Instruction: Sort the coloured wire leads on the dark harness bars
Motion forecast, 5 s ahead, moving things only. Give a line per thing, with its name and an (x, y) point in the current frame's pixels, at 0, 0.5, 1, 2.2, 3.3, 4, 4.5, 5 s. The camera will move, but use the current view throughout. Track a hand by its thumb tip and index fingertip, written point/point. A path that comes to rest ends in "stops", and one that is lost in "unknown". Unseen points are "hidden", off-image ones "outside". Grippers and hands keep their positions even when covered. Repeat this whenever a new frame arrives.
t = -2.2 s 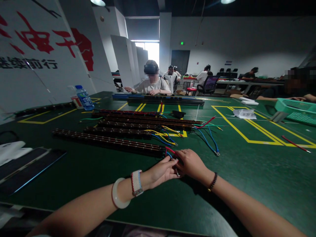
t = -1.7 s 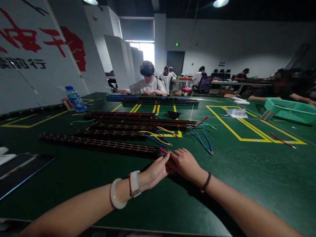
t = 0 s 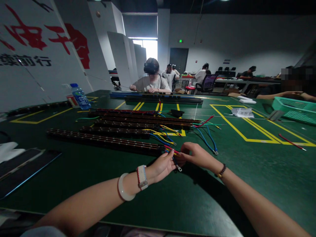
left hand: (175, 151)/(180, 155) (174, 153)/(179, 156) (173, 152)/(176, 158) (174, 156)/(179, 157) (174, 157)/(179, 157) (175, 158)/(176, 166) (176, 158)/(178, 165) (177, 160)/(178, 165)
right hand: (179, 154)/(182, 155) (179, 149)/(184, 155) (178, 145)/(182, 146) (180, 151)/(186, 155) (191, 141)/(192, 152) (183, 143)/(186, 153) stops

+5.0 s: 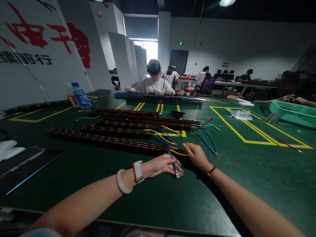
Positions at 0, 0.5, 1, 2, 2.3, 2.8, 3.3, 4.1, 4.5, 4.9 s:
left hand: (179, 159)/(180, 165) (179, 160)/(180, 166) (178, 160)/(181, 167) (178, 160)/(180, 165) (178, 161)/(180, 165) (178, 160)/(180, 165) (178, 160)/(180, 165) (179, 160)/(180, 165) (175, 153)/(181, 163) (176, 152)/(181, 160)
right hand: (183, 145)/(187, 154) (182, 150)/(187, 156) (181, 150)/(187, 156) (179, 152)/(185, 156) (179, 152)/(184, 156) (179, 153)/(184, 156) (179, 153)/(184, 157) (183, 144)/(184, 147) (178, 151)/(178, 154) (179, 159)/(177, 155)

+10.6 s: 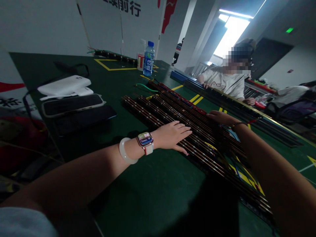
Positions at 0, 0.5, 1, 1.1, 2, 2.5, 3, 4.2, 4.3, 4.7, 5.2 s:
long dark harness bar with coloured leads: (180, 146) (179, 144) (183, 149) (185, 150) (256, 227) outside outside outside stops
bunch of dark harness bars: (193, 128) (197, 128) (213, 134) (217, 135) outside outside outside hidden hidden hidden hidden
short dark harness bar: hidden hidden hidden hidden hidden hidden hidden outside outside outside (204, 137)
left hand: (189, 155)/(193, 132) (187, 155)/(188, 128) (188, 160)/(191, 132) (188, 163)/(192, 134) (237, 227)/(248, 185) outside outside (237, 214)/(256, 216) (235, 219)/(253, 221) outside outside
right hand: (206, 116)/(207, 118) (203, 117)/(208, 119) (206, 121)/(211, 123) (208, 122)/(212, 125) (282, 190)/(288, 197) outside outside outside unknown

